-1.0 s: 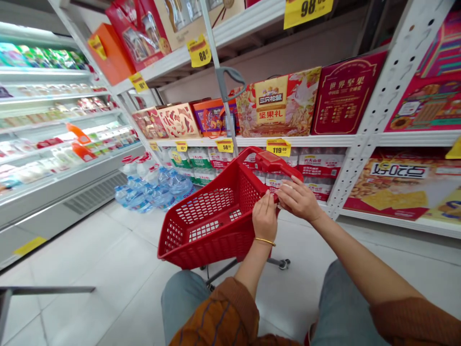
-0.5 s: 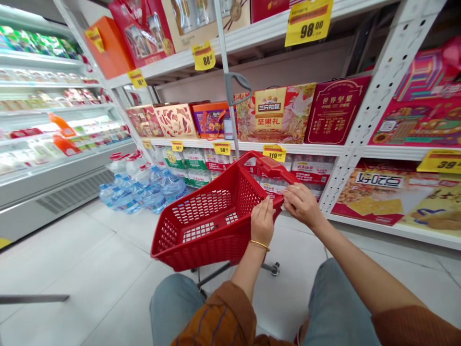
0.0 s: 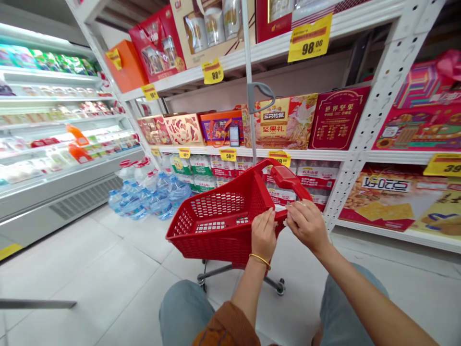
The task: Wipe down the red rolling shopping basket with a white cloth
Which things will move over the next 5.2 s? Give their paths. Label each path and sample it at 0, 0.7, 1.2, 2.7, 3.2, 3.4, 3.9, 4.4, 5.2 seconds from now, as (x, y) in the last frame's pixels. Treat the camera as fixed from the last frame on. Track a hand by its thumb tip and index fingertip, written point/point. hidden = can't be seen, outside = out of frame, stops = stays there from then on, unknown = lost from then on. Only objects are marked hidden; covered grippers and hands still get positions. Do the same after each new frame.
red rolling shopping basket: (232, 221) (228, 228) (228, 227) (225, 224) (227, 220) (227, 221) (230, 219) (234, 216) (238, 214)
white cloth: (287, 221) (284, 225) (290, 234) (307, 230) (298, 245) (295, 250) (283, 260) (278, 252) (289, 227)
left hand: (274, 223)/(277, 210) (278, 237)/(278, 220) (279, 236)/(281, 225) (275, 237)/(279, 229) (268, 245)/(271, 237) (262, 247)/(265, 240) (251, 246)/(255, 241) (267, 252)/(271, 237) (269, 243)/(270, 238)
right hand: (289, 214)/(283, 207) (283, 232)/(280, 226) (288, 233)/(284, 229) (302, 218)/(296, 220) (296, 232)/(289, 233) (289, 240)/(283, 236) (278, 250)/(272, 245) (275, 251)/(268, 238) (286, 220)/(280, 218)

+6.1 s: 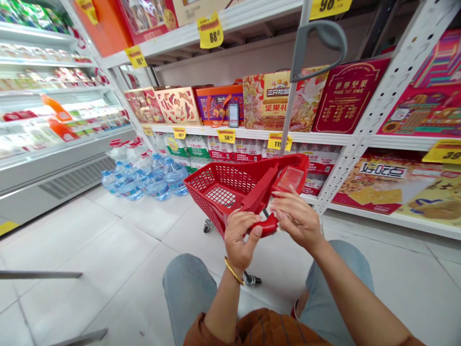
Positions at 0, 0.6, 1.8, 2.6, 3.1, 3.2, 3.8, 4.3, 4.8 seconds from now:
white cloth: (279, 215) (259, 223) (259, 227) (263, 220) (265, 215) (264, 215) (251, 221) (253, 220) (256, 219)
left hand: (260, 227)/(261, 222) (251, 232)/(255, 228) (236, 234)/(239, 230) (243, 229)/(247, 217) (242, 230)/(245, 220) (242, 229)/(245, 219) (240, 230)/(244, 221) (239, 229)/(243, 223) (235, 231)/(240, 225)
right hand: (278, 213)/(271, 210) (262, 228)/(256, 225) (261, 224)/(254, 220) (248, 223)/(242, 217) (266, 209)/(260, 203) (265, 208)/(259, 203) (253, 217)/(248, 214) (250, 217)/(244, 212) (257, 213)/(251, 210)

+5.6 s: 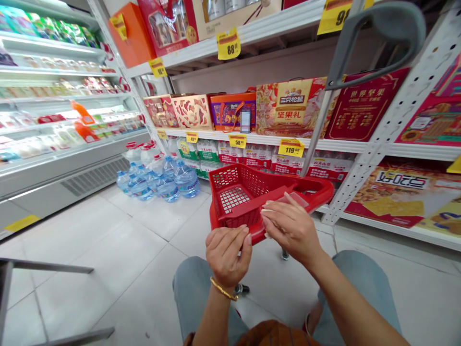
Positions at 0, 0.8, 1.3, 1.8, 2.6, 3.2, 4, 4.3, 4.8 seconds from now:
red rolling shopping basket: (256, 195) (248, 199) (247, 201) (251, 201) (253, 201) (254, 200) (257, 200) (257, 200) (261, 201)
white cloth: (266, 228) (276, 222) (279, 220) (283, 219) (287, 227) (278, 233) (291, 236) (287, 237) (307, 234)
left hand: (246, 236)/(252, 233) (225, 236)/(231, 235) (255, 229)/(256, 212) (265, 230)/(265, 216) (262, 233)/(264, 219) (260, 235)/(265, 221) (257, 235)/(264, 222) (255, 235)/(262, 222) (249, 232)/(256, 221)
right hand: (266, 219)/(261, 217) (276, 213)/(270, 208) (262, 220)/(256, 214) (284, 215)/(278, 210) (286, 219)/(280, 215) (277, 226)/(273, 221) (291, 226)/(286, 220) (288, 228)/(283, 223) (305, 229)/(304, 221)

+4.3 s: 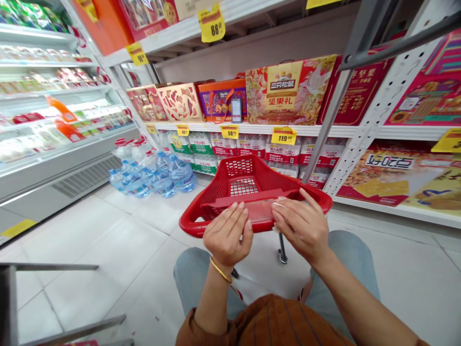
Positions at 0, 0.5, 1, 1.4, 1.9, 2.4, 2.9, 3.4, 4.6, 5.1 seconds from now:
red rolling shopping basket: (247, 190) (251, 191) (254, 189) (253, 188) (254, 189) (256, 190) (256, 192) (257, 192) (263, 193) (264, 191)
white cloth: (276, 223) (294, 219) (284, 219) (293, 225) (314, 216) (295, 229) (311, 221) (311, 223) (293, 246) (301, 218)
left hand: (246, 223)/(251, 211) (240, 221)/(246, 210) (282, 221)/(283, 204) (281, 221)/(282, 206) (279, 219)/(281, 207) (277, 223)/(281, 210) (278, 223)/(283, 210) (275, 226)/(282, 211) (273, 230)/(280, 218) (271, 223)/(280, 215)
right hand: (277, 215)/(272, 211) (293, 214)/(292, 208) (281, 227)/(282, 211) (291, 229)/(287, 219) (312, 220)/(309, 211) (293, 226)/(291, 223) (312, 216)/(306, 208) (311, 220)/(305, 214) (293, 241)/(286, 232) (304, 216)/(294, 210)

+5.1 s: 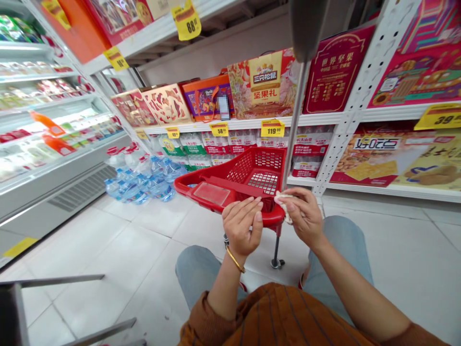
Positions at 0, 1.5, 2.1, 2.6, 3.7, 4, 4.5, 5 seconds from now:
red rolling shopping basket: (249, 184) (247, 181) (241, 180) (238, 178) (237, 182) (236, 181) (233, 184) (237, 186)
white cloth: (285, 206) (267, 213) (268, 204) (238, 207) (247, 213) (247, 213) (246, 220) (241, 222)
left hand: (257, 214)/(265, 205) (255, 209)/(262, 207) (241, 208)/(249, 208) (229, 209)/(236, 212) (240, 212)/(241, 196) (252, 219)/(245, 200) (257, 230)/(247, 204) (247, 232)/(241, 211)
right hand: (288, 204)/(278, 199) (267, 217)/(262, 213) (268, 205)/(264, 199) (237, 225)/(232, 216) (246, 216)/(240, 209) (248, 217)/(241, 207) (250, 218)/(240, 211) (252, 223)/(244, 205)

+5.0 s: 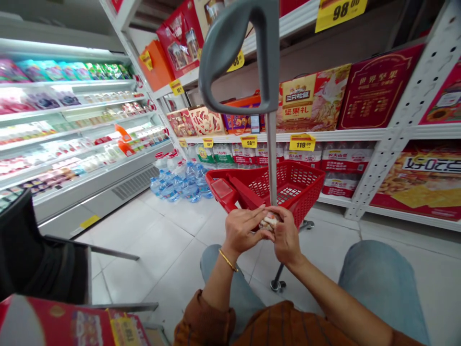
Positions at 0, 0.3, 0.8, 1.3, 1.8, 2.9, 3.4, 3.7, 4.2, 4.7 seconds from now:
red rolling shopping basket: (268, 190) (269, 192) (265, 194) (266, 194) (269, 194) (292, 183) (297, 181) (297, 183) (296, 183) (302, 189)
white cloth: (269, 222) (273, 223) (274, 223) (274, 222) (275, 222) (293, 199) (270, 158) (270, 168) (274, 199) (278, 167)
left hand: (274, 232)/(269, 213) (275, 230)/(268, 213) (275, 228)/(267, 213) (275, 228)/(267, 215) (276, 229)/(268, 214) (259, 174)/(276, 154) (245, 144)/(279, 138) (249, 144)/(282, 140) (253, 151)/(282, 139) (267, 169)/(286, 140)
right hand: (280, 224)/(272, 208) (285, 206)/(293, 207) (277, 202)/(273, 204) (278, 202)/(277, 204) (320, 203)/(302, 185) (289, 207)/(296, 189) (265, 170)/(284, 142) (265, 179)/(278, 155) (272, 205)/(277, 185) (270, 160)/(260, 152)

